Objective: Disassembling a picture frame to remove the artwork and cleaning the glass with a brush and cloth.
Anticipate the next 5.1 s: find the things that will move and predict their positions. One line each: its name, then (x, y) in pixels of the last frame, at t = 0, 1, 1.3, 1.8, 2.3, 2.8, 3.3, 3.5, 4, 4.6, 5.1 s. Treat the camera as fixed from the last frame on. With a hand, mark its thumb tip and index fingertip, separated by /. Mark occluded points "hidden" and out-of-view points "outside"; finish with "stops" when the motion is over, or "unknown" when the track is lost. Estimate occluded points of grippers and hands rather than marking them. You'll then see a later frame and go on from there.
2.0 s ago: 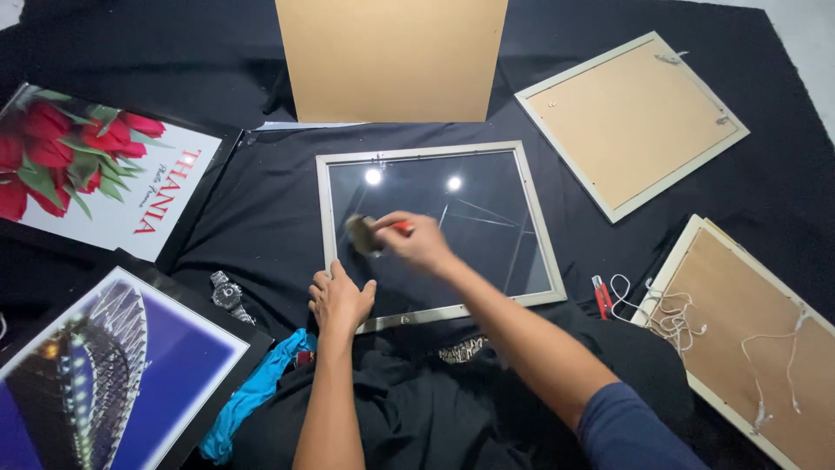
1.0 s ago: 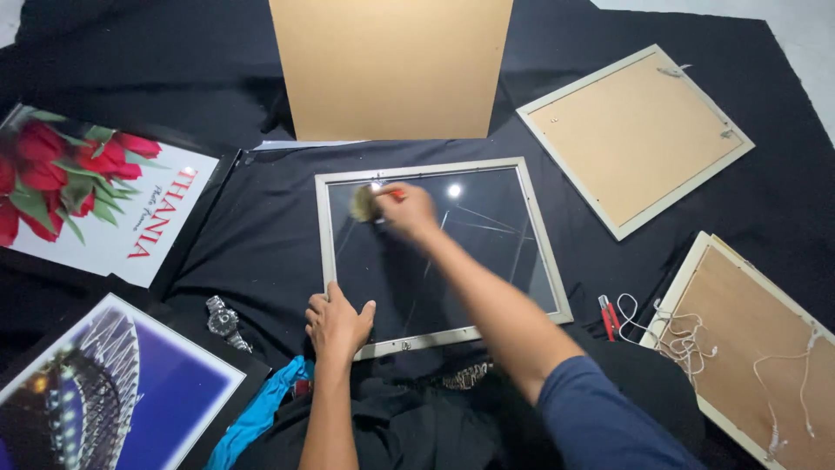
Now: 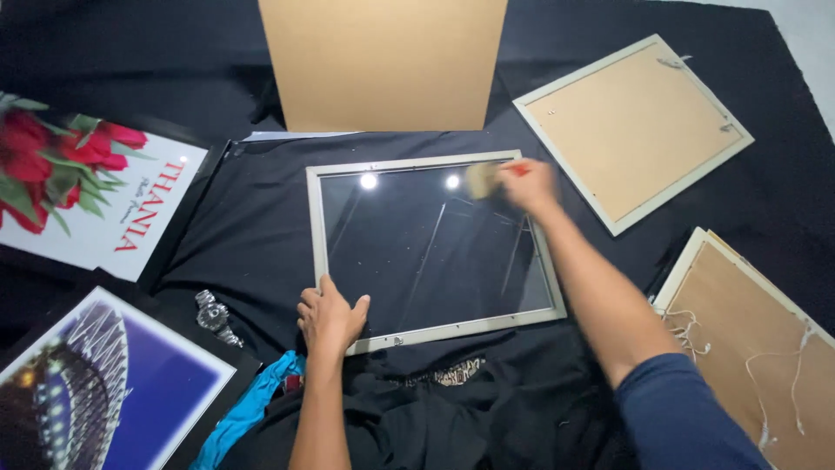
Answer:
wooden paintbrush with red-tipped handle: (494, 176) (357, 255) (379, 327) (520, 272) (504, 263) (374, 308) (430, 238) (364, 295) (452, 199) (513, 180) (361, 200)
left hand: (364, 297)/(324, 279) (331, 299)/(316, 276) (332, 304)/(318, 281) (340, 308)/(323, 286) (343, 308)/(327, 286) (341, 308)/(323, 281) (346, 309)/(330, 281) (343, 311)/(328, 281) (349, 307)/(329, 279) (353, 299)/(331, 275) (349, 300)/(326, 278)
right hand: (503, 176)/(502, 169) (363, 255)/(362, 251) (387, 326)/(381, 320) (525, 282)/(517, 273) (515, 267)/(508, 262) (387, 316)/(378, 309) (435, 250)/(429, 244) (371, 301)/(363, 295) (454, 209)/(447, 203) (520, 178)/(514, 177) (361, 198)/(355, 194)

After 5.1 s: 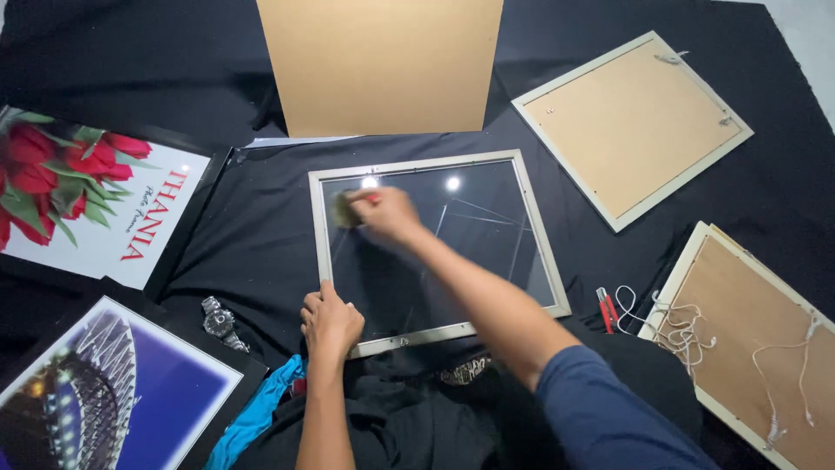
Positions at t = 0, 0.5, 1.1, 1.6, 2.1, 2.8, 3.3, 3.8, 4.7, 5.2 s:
wooden paintbrush with red-tipped handle: (356, 205) (507, 164) (527, 274) (364, 271) (416, 183) (501, 262) (568, 252) (566, 265) (584, 295) (584, 295)
bright blue cloth: (254, 413) (254, 413) (254, 413) (254, 413) (254, 413) (254, 413) (254, 413) (207, 442) outside outside
left hand: (346, 306)/(323, 284) (353, 301)/(323, 281) (350, 292)/(318, 276) (335, 285)/(315, 269) (342, 290)/(320, 272) (354, 314)/(324, 292) (320, 341)/(296, 330) (278, 351)/(270, 347) outside outside/(448, 415)
right hand: (356, 204)/(350, 200) (509, 167)/(504, 163) (525, 282)/(527, 282) (367, 263)/(363, 260) (427, 178)/(426, 173) (511, 261)/(507, 256) (569, 265)/(562, 260) (542, 271)/(555, 254) outside/(401, 449) (585, 466)/outside

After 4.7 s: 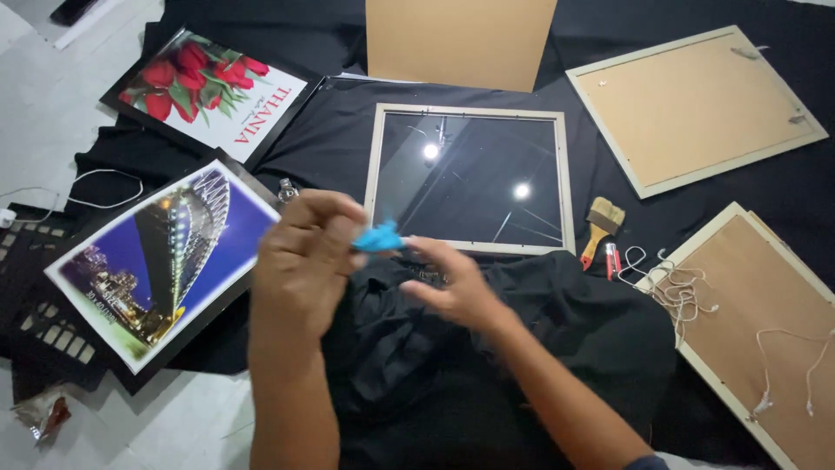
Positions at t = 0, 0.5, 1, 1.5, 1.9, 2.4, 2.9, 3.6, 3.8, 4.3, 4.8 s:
bright blue cloth: (376, 239) (484, 280) (543, 282) (523, 276) (569, 340) (574, 375) (549, 326) (549, 353) (557, 390) outside (662, 414)
left hand: (349, 216)/(363, 218) (444, 272)/(440, 216) (481, 271)/(470, 274) (454, 237)/(443, 246) (494, 342)/(497, 302) (477, 352)/(483, 366) (498, 317)/(527, 302) (455, 300)/(474, 307) (478, 322)/(490, 335) (494, 368)/(503, 381) (508, 374)/(500, 340)
right hand: (405, 287)/(405, 243) (522, 244)/(506, 274) (583, 238)/(569, 276) (559, 312)/(559, 270) (640, 326)/(639, 343) (610, 315)/(594, 312) (592, 320)/(559, 314) (601, 362)/(569, 344) (574, 393)/(597, 302) (620, 453)/(609, 439) (667, 400)/(662, 356)

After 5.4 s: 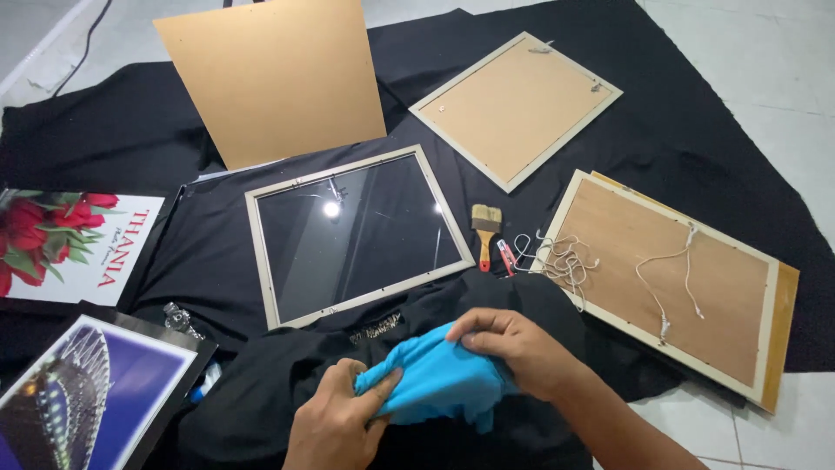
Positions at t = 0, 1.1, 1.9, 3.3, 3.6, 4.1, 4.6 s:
bright blue cloth: (437, 379) (438, 335) (457, 215) (363, 299) (386, 294) (372, 287) (368, 294)
left hand: (387, 416)/(396, 374) (374, 299)/(367, 334) (293, 226)/(315, 229) (326, 272)/(338, 283) (361, 281)/(364, 284) (342, 265)/(354, 283) (326, 262)/(357, 284)
right hand: (465, 340)/(453, 340) (442, 374)/(445, 377) (478, 312)/(474, 320) (395, 270)/(384, 279) (412, 261)/(389, 262) (382, 277)/(379, 264) (376, 282)/(376, 274)

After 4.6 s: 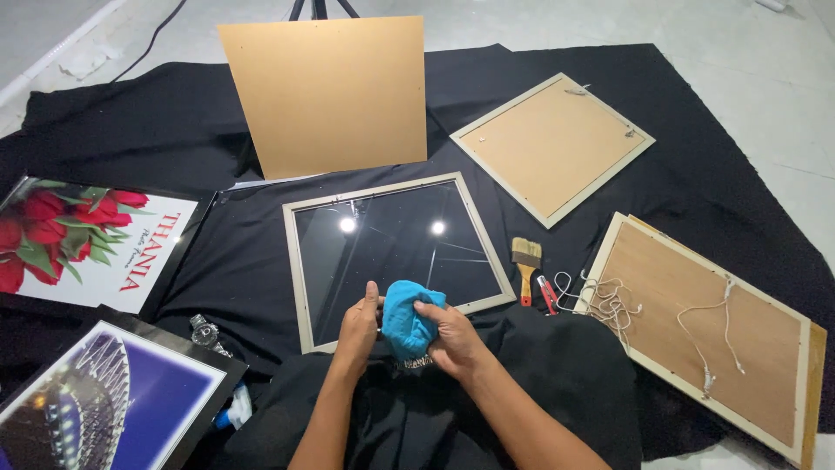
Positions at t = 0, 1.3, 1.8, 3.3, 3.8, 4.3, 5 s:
bright blue cloth: (410, 317) (462, 255) (343, 294) (358, 260) (410, 228) (408, 223) (333, 238)
left hand: (372, 282)/(396, 305) (318, 296)/(286, 267) (319, 287)/(291, 269) (339, 315)/(295, 280) (340, 310)/(299, 275) stops
right hand: (419, 306)/(418, 296) (439, 267)/(449, 245) (339, 330)/(318, 307) (360, 279)/(347, 267) (394, 245)/(395, 228) (414, 237)/(399, 217) (317, 271)/(301, 241)

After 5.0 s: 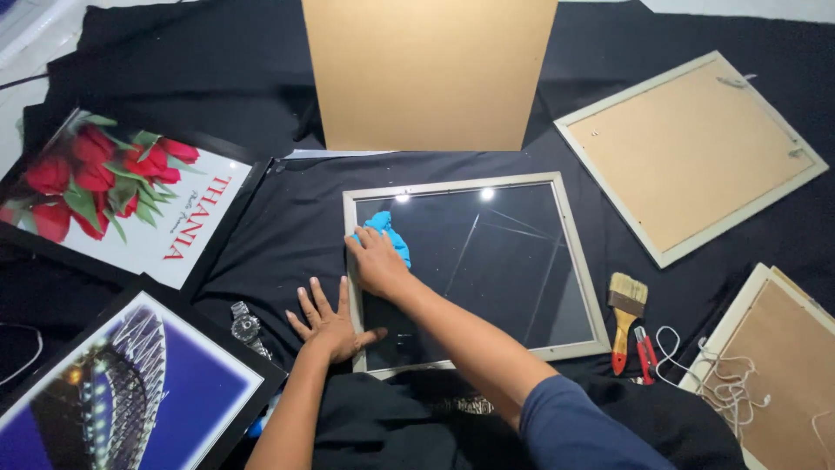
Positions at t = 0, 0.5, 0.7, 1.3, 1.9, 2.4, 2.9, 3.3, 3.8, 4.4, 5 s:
bright blue cloth: (384, 239) (541, 207) (524, 212) (419, 214) (484, 220) (410, 232) (533, 241) (386, 296) (548, 266) (436, 287) (552, 278)
left hand: (380, 331)/(342, 277) (384, 325)/(342, 278) (384, 324)/(343, 277) (382, 325)/(342, 279) (385, 325)/(343, 279) (381, 328)/(341, 280) (384, 326)/(340, 284) (370, 326)/(340, 278) (384, 309)/(340, 265) (379, 313)/(337, 268) (375, 303)/(337, 273)
right hand: (360, 274)/(346, 238) (531, 211)/(532, 187) (509, 213)/(507, 192) (415, 239)/(396, 221) (463, 229)/(461, 204) (409, 265)/(390, 239) (507, 256)/(517, 227) (376, 333)/(361, 301) (536, 284)/(533, 256) (441, 314)/(424, 291) (538, 296)/(541, 270)

